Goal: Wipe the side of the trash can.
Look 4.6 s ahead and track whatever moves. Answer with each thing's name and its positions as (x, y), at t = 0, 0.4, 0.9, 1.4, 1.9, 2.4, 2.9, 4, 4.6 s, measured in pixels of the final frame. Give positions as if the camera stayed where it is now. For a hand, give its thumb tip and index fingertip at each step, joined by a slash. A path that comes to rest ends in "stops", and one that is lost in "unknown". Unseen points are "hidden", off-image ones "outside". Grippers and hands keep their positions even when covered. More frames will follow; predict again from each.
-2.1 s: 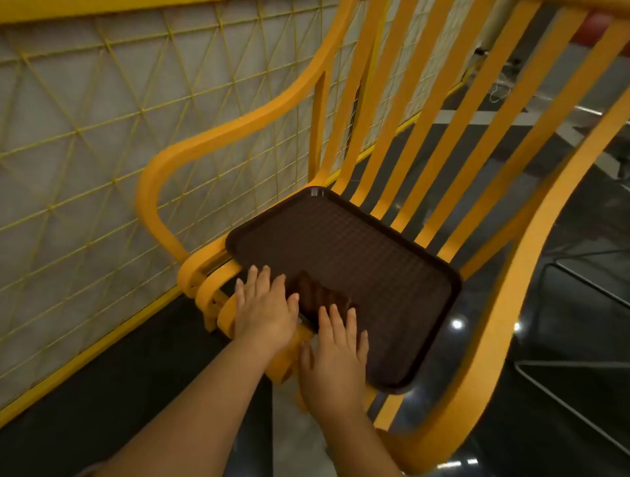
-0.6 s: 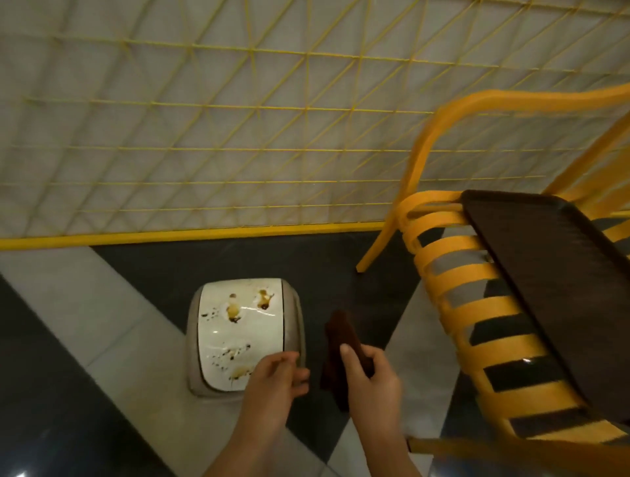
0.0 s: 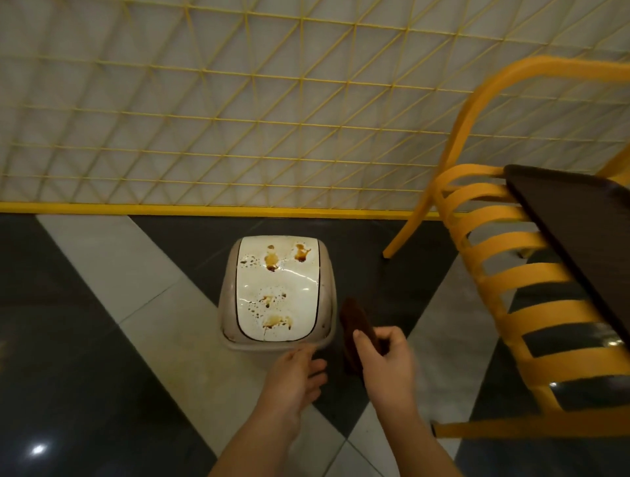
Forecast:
dark brown rag: (355, 332) (333, 316) (326, 325) (323, 336) (314, 348) (326, 336) (333, 349) (301, 325) (293, 339)
beige trash can with stained white swing lid: (279, 292) (279, 292) (283, 293) (280, 292) (278, 278) (279, 277) (273, 279) (277, 286) (276, 287)
left hand: (317, 346)/(318, 346) (306, 348)/(312, 341) (292, 347)/(295, 342) (294, 346)/(296, 339) (296, 346)/(294, 340) (295, 344)/(293, 339) (261, 342)/(260, 340) (250, 350)/(247, 343) (249, 351)/(248, 344)
right hand: (358, 331)/(364, 333) (329, 326)/(336, 296) (326, 345)/(321, 321) (325, 361)/(315, 341) (320, 379)/(309, 355) (333, 354)/(324, 338) (337, 345)/(341, 322) (300, 330)/(301, 308) (294, 342)/(293, 318)

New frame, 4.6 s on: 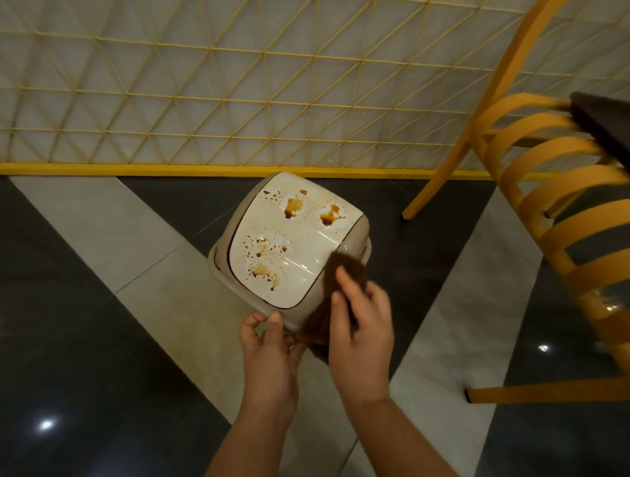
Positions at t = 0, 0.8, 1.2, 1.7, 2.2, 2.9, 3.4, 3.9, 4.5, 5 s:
dark brown rag: (334, 295) (341, 329) (356, 293) (359, 289) (366, 286) (324, 321) (346, 323) (342, 324) (356, 302) (306, 331)
left hand: (275, 313)/(274, 306) (276, 310)/(274, 300) (275, 309)/(273, 302) (267, 309)/(264, 302) (273, 314)/(273, 315) (260, 310)/(261, 315) (255, 318)/(255, 322) (265, 322)/(270, 323) (249, 326)/(255, 325) (249, 325)/(255, 323)
right hand: (333, 299)/(334, 270) (344, 344)/(333, 315) (360, 324)/(347, 297) (364, 299)/(352, 280) (371, 303)/(357, 277) (330, 331)/(312, 306) (354, 323)/(335, 302) (352, 315)/(341, 290) (362, 294)/(381, 262) (308, 336)/(295, 319)

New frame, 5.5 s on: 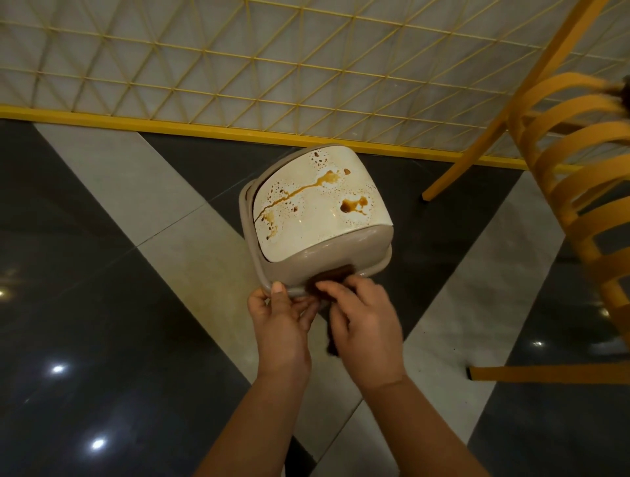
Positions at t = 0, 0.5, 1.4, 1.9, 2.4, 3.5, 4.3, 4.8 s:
dark brown rag: (332, 291) (323, 284) (353, 270) (380, 277) (400, 310) (364, 320) (342, 307) (336, 320)
beige trash can with stained white swing lid: (317, 218) (317, 219) (322, 217) (322, 217) (302, 220) (298, 222) stops
left hand: (277, 281)/(283, 281) (275, 280)/(281, 280) (282, 277)/(288, 278) (282, 278)/(288, 274) (242, 271)/(247, 269) (298, 284)/(291, 276) (297, 287)/(288, 277) (273, 275)/(264, 266)
right hand: (336, 302)/(322, 283) (328, 309)/(317, 285) (356, 273)/(349, 251) (382, 284)/(372, 265) (411, 287)/(411, 263) (372, 306)/(368, 284) (342, 306)/(334, 286) (345, 294)/(351, 270)

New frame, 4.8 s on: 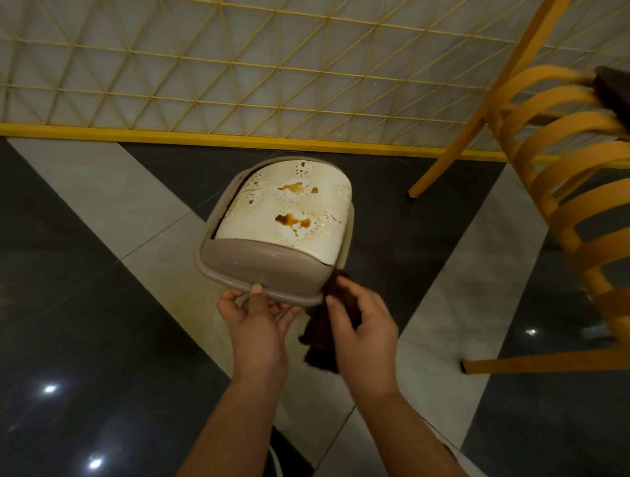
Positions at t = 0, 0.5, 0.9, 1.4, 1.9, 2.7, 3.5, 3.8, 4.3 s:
dark brown rag: (324, 325) (338, 314) (341, 288) (356, 332) (321, 304) (334, 301) (302, 337) (302, 340) (289, 355)
beige trash can with stained white swing lid: (279, 229) (279, 230) (280, 232) (282, 233) (277, 230) (282, 230) (276, 242) (271, 246) (271, 246)
left hand: (258, 283)/(249, 274) (254, 283)/(247, 275) (252, 283)/(248, 278) (253, 284)/(248, 279) (254, 284)/(248, 275) (270, 286)/(261, 277) (257, 303)/(246, 291) (255, 308)/(246, 297) (250, 306)/(241, 295)
right hand: (332, 298)/(336, 273) (339, 304)/(331, 284) (345, 303)/(334, 283) (369, 308)/(375, 287) (326, 285)/(329, 262) (334, 316)/(325, 293) (310, 308)/(332, 292) (313, 300)/(321, 293) (297, 316)/(305, 304)

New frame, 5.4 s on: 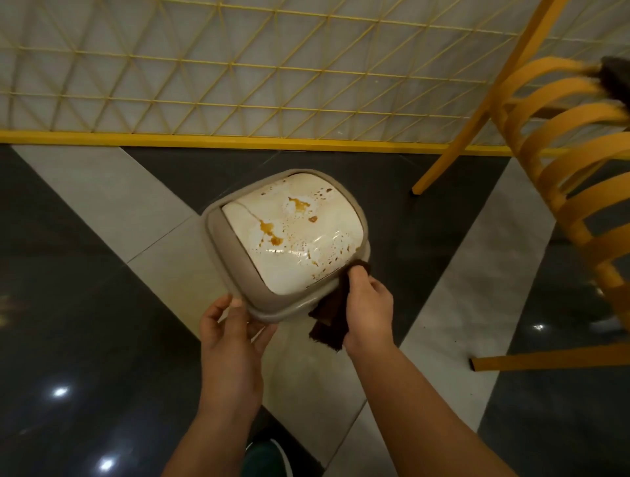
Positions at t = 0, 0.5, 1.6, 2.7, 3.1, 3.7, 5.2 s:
dark brown rag: (335, 311) (337, 318) (333, 309) (305, 315) (370, 296) (347, 337) (319, 319)
beige trash can with stained white swing lid: (286, 243) (293, 247) (295, 248) (292, 246) (289, 245) (268, 251) (253, 254)
left hand: (242, 298)/(236, 287) (251, 306)/(235, 278) (262, 310)/(245, 283) (257, 309)/(240, 282) (239, 302)/(223, 273) (259, 304)/(241, 297) (267, 312)/(241, 304)
right hand: (350, 268)/(345, 271) (355, 280)/(353, 282) (345, 289)/(351, 276) (293, 347)/(279, 318) (375, 292)/(367, 270) (356, 309)/(357, 286) (319, 302)/(321, 281)

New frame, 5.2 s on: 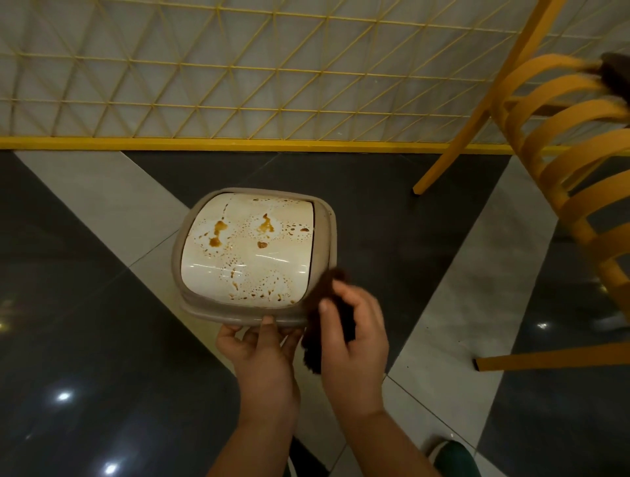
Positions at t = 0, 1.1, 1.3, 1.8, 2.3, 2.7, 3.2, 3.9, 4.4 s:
dark brown rag: (323, 320) (327, 324) (317, 310) (300, 322) (305, 319) (312, 326) (313, 340) (362, 308) (335, 311)
beige trash can with stained white swing lid: (256, 256) (267, 251) (264, 249) (264, 250) (263, 251) (268, 255) (274, 258) (279, 256) (278, 246)
left hand: (270, 314)/(245, 305) (243, 303)/(229, 289) (243, 300)/(240, 291) (242, 305)/(242, 296) (238, 306)/(238, 297) (235, 307)/(235, 298) (227, 302)/(232, 295) (220, 291)/(225, 284) (237, 314)/(237, 310)
right hand: (322, 303)/(324, 281) (331, 307)/(323, 289) (314, 323)/(305, 305) (289, 369)/(282, 335) (304, 351)/(293, 321) (308, 343)/(300, 321) (313, 341)/(298, 322) (365, 296)/(354, 282) (342, 305)/(334, 284)

